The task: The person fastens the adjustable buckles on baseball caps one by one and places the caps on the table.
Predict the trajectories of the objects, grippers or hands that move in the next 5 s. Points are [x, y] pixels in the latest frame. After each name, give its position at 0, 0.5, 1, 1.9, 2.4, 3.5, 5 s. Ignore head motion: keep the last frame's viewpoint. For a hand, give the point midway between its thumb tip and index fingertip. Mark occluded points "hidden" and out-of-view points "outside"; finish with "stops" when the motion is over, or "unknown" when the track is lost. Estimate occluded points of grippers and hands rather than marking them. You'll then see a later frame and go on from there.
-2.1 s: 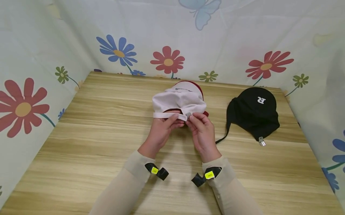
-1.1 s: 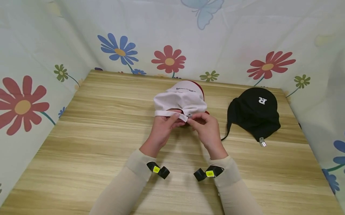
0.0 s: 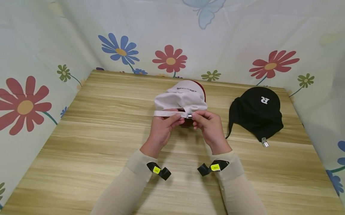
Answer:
left hand: [176, 113] [177, 114] [179, 114] [181, 115] [182, 115] stops

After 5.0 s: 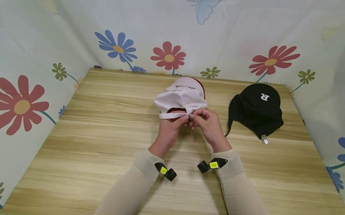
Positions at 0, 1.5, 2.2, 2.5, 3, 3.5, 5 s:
left hand: [183, 114] [160, 104] [164, 97] [166, 97] [164, 96] stops
right hand: [187, 116] [194, 112] [203, 109] [198, 108] [199, 114] [194, 114] [196, 114]

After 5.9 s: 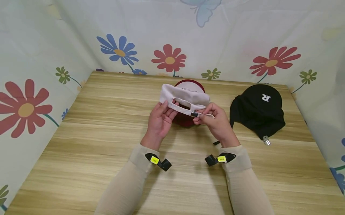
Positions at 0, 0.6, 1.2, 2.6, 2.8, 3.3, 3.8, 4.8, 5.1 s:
left hand: [165, 99] [167, 101] [165, 101] [167, 104] [168, 105] [173, 106] stops
right hand: [198, 115] [195, 116] [197, 115] [192, 114] [194, 112] [198, 110] [196, 112] [199, 110] [191, 112]

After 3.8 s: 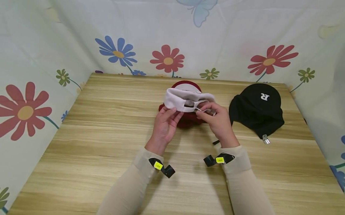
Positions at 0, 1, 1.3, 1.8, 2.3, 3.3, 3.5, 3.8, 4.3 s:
left hand: [172, 106] [170, 104] [171, 104] [172, 103] [172, 103] [162, 99] stops
right hand: [195, 112] [197, 110] [190, 112] [192, 108] [197, 107] [205, 105] [217, 102] [217, 103] [211, 103]

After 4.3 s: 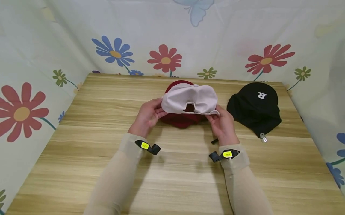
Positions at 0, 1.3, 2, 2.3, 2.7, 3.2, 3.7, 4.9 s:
white baseball cap: [189, 98] [153, 70] [118, 80] [117, 88] [122, 97] [124, 99] [125, 100] [127, 102]
left hand: [161, 98] [124, 70] [92, 78] [95, 88] [100, 97] [100, 104] [100, 105] [111, 82]
right hand: [208, 103] [175, 77] [142, 83] [139, 92] [139, 103] [142, 104] [143, 106] [151, 96]

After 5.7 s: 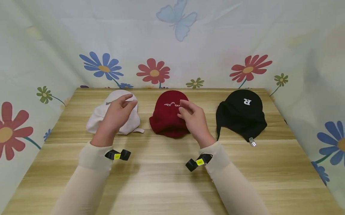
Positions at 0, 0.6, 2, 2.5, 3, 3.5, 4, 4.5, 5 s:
left hand: [133, 97] [161, 103] [210, 118] [215, 118] [215, 114] [220, 116] [219, 117] [221, 112] [222, 106]
right hand: [176, 104] [202, 110] [246, 126] [256, 132] [254, 133] [250, 127] [248, 128] [252, 125] [253, 125]

